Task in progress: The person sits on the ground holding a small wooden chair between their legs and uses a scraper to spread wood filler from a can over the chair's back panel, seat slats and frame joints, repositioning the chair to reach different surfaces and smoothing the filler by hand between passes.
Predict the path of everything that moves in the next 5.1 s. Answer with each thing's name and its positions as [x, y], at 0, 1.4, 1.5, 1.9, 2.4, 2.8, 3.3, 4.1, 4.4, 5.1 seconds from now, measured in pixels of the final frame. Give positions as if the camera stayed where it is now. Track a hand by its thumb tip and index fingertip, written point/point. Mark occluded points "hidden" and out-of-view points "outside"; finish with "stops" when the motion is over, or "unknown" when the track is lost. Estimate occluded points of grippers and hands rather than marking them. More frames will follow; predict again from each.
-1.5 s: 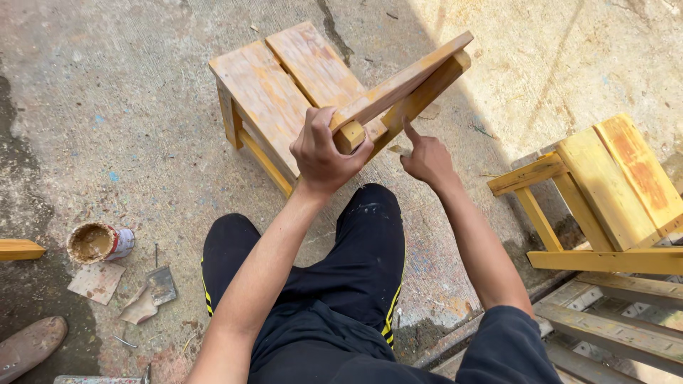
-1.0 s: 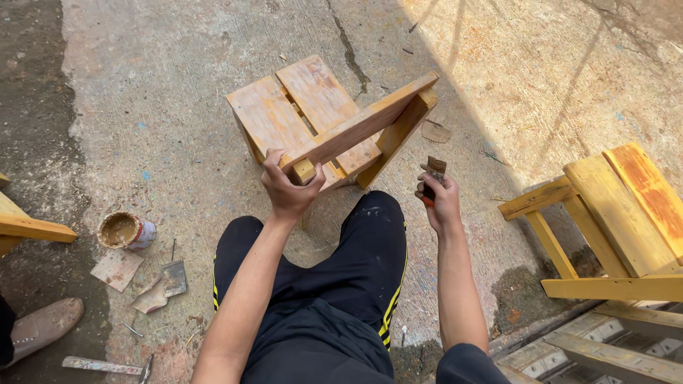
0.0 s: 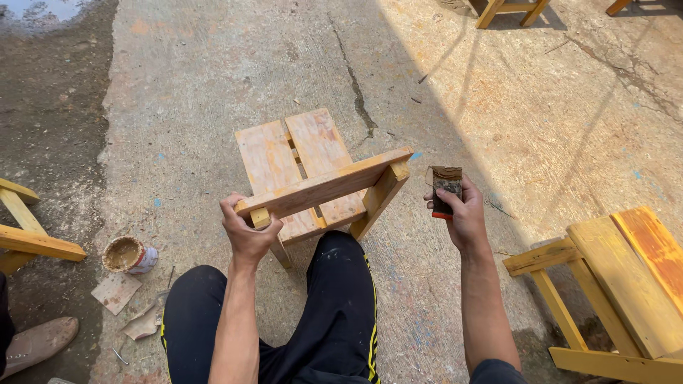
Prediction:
small sanded wooden chair: [315, 183] [288, 183] stops
metal scraper with red grip: [445, 191] [399, 217] [401, 212] [425, 194] [430, 192] [398, 196] [380, 206] [422, 182] [416, 175] [401, 184]
left hand: [277, 212]/[246, 200] [245, 197]/[216, 181] [245, 195]/[215, 180] [245, 196]/[216, 179] [242, 196]/[213, 182] stops
right hand: [441, 190]/[441, 175] [403, 221]/[394, 205] [404, 213]/[396, 197] [425, 201]/[435, 195] [422, 191]/[424, 182] [391, 192]/[389, 184] [385, 203]/[368, 189] [420, 179]/[417, 172] [409, 174]/[407, 170] [396, 184]/[391, 176]

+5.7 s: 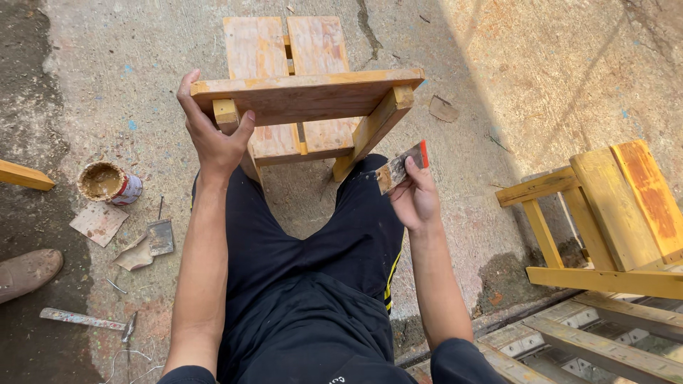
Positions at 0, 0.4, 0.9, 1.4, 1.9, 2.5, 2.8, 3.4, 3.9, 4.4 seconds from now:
small sanded wooden chair: [304, 98] [303, 98] [321, 99] [302, 75] [280, 64] [291, 65] [275, 60] [278, 56] [283, 44] [283, 43]
metal scraper with red grip: [401, 167] [388, 201] [401, 198] [364, 63] [310, 27] [350, 9] [293, 35] [307, 12] [311, 19] [310, 24]
left hand: [249, 112]/[199, 78] [245, 105]/[199, 83] [266, 107]/[212, 97] [242, 59]/[189, 46] [241, 59]/[195, 44] [242, 59]/[197, 43] [237, 51]/[193, 38] [238, 49]/[192, 34] [231, 31]/[183, 11] [229, 27]/[184, 13]
right hand: [412, 161]/[405, 158] [398, 199]/[388, 189] [406, 200]/[407, 188] [362, 66]/[367, 49] [304, 47]/[306, 8] [343, 9]/outside [288, 37]/[288, 14] [310, 43]/outside [328, 34]/[304, 5] [324, 36]/[301, 14]

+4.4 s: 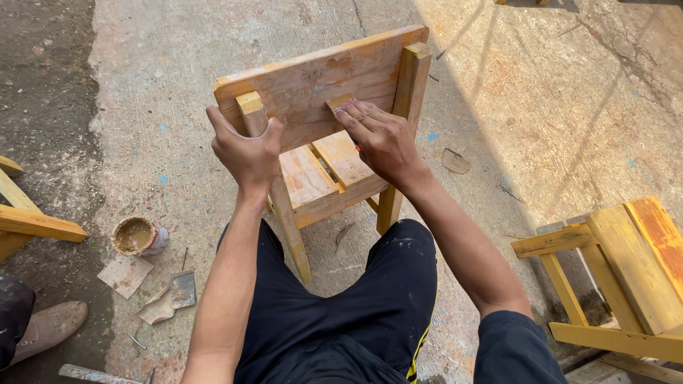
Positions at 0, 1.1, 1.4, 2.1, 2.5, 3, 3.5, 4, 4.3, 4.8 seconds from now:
small sanded wooden chair: [320, 130] [319, 128] [314, 127] [319, 125] [312, 127] [324, 111] [319, 115] [309, 125] stops
metal scraper with red grip: [346, 115] [335, 92] [326, 103] [343, 82] [321, 117] [305, 131] [299, 140] [306, 71] [301, 91] [301, 89]
left hand: [275, 118]/[237, 109] [271, 112]/[236, 104] [270, 109]/[234, 103] [270, 108]/[235, 102] [272, 103]/[235, 103] [271, 101]/[232, 102] [265, 87]/[235, 100] [259, 84]/[235, 97] [260, 85]/[237, 96] [264, 88]/[238, 97]
right hand: [357, 124]/[339, 109] [355, 108]/[332, 87] [339, 113]/[321, 96] [361, 88]/[335, 74] [338, 123]/[314, 107] [313, 144]/[296, 128] [314, 142]/[292, 126] [324, 84]/[299, 61] [315, 105]/[293, 85] [317, 103]/[296, 85]

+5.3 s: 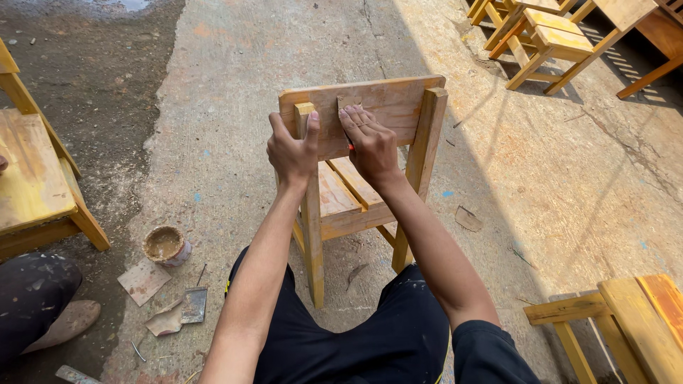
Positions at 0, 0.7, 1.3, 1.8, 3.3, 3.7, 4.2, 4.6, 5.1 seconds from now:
small sanded wooden chair: [341, 155] [349, 152] [357, 134] [352, 137] [352, 139] [365, 134] [366, 130] [349, 133] [350, 138]
metal scraper with red grip: [346, 123] [350, 132] [345, 150] [345, 154] [327, 160] [335, 141] [338, 135] [342, 154] [373, 172]
left hand: [317, 115]/[292, 123] [316, 110]/[291, 119] [314, 106]/[289, 116] [312, 103]/[291, 113] [309, 97]/[288, 108] [310, 97]/[288, 106] [309, 94]/[287, 103] stops
right hand: [355, 128]/[342, 110] [369, 139]/[348, 124] [354, 159]/[341, 141] [357, 155]/[339, 142] [336, 166]/[321, 153] [349, 153]/[333, 133] [347, 143]/[335, 128] [349, 160]/[336, 148] [369, 171]/[368, 163]

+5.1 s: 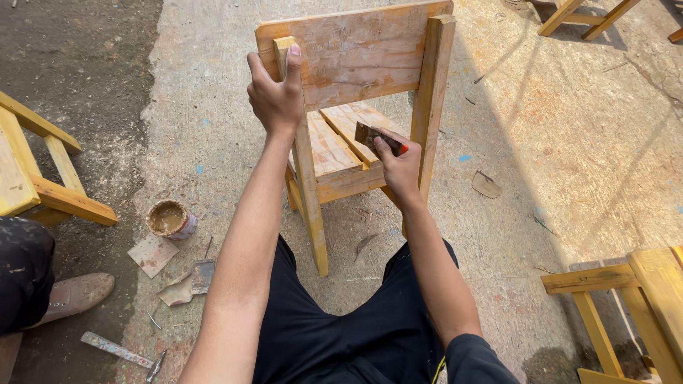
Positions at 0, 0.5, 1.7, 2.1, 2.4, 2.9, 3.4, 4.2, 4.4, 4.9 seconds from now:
small sanded wooden chair: [352, 101] [351, 98] [363, 91] [361, 115] [362, 115] [356, 115] [359, 116] stops
metal scraper with red grip: [380, 140] [391, 143] [415, 153] [404, 180] [396, 182] [394, 184] [393, 182] [403, 177] [418, 146] [390, 81]
left hand: [296, 48]/[276, 61] [294, 48]/[273, 63] [325, 63]/[272, 26] [308, 87]/[276, 55] [318, 76]/[269, 30] [382, 34]/[362, 37] [389, 49]/[363, 36] [393, 41]/[366, 40] [380, 20]/[366, 27] [313, 28]/[303, 44]
right hand: [376, 138]/[375, 129] [391, 141]/[391, 132] [420, 148]/[420, 139] [404, 182]/[404, 171] [395, 183]/[394, 173] [392, 183]/[391, 174] [392, 183]/[391, 173] [403, 174]/[402, 163] [414, 146]/[417, 133] [391, 103]/[385, 68]

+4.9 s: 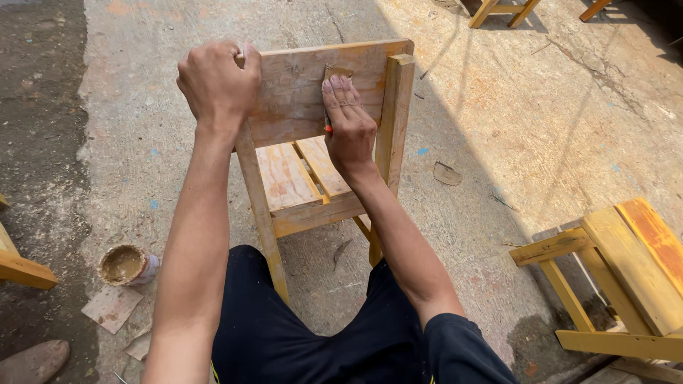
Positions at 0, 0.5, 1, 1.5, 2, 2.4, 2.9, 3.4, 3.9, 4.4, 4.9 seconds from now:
small sanded wooden chair: [309, 133] [311, 135] [313, 135] [311, 133] [296, 137] [293, 139] [315, 139] [299, 139] [314, 134] [302, 131] [304, 131]
metal scraper with red grip: [334, 91] [346, 76] [349, 89] [336, 89] [334, 89] [328, 72] [344, 107] [330, 89] [351, 85] [321, 111] [319, 114]
left hand: [247, 47]/[239, 63] [248, 43]/[239, 57] [249, 44]/[242, 59] [252, 44]/[242, 59] [255, 51]/[253, 63] [237, 44]/[232, 57] [252, 46]/[244, 68] [254, 46]/[243, 60] [254, 47]/[249, 72] [256, 46]/[247, 65] [253, 47]/[244, 70]
right hand: [339, 112]/[327, 79] [361, 93]/[341, 68] [358, 97]/[346, 72] [340, 112]/[329, 79] [341, 106]/[330, 69] [337, 84]/[326, 54] [348, 113]/[339, 89] [332, 111]/[331, 74] [351, 95]/[344, 70] [331, 116]/[321, 91] [330, 119]/[319, 95]

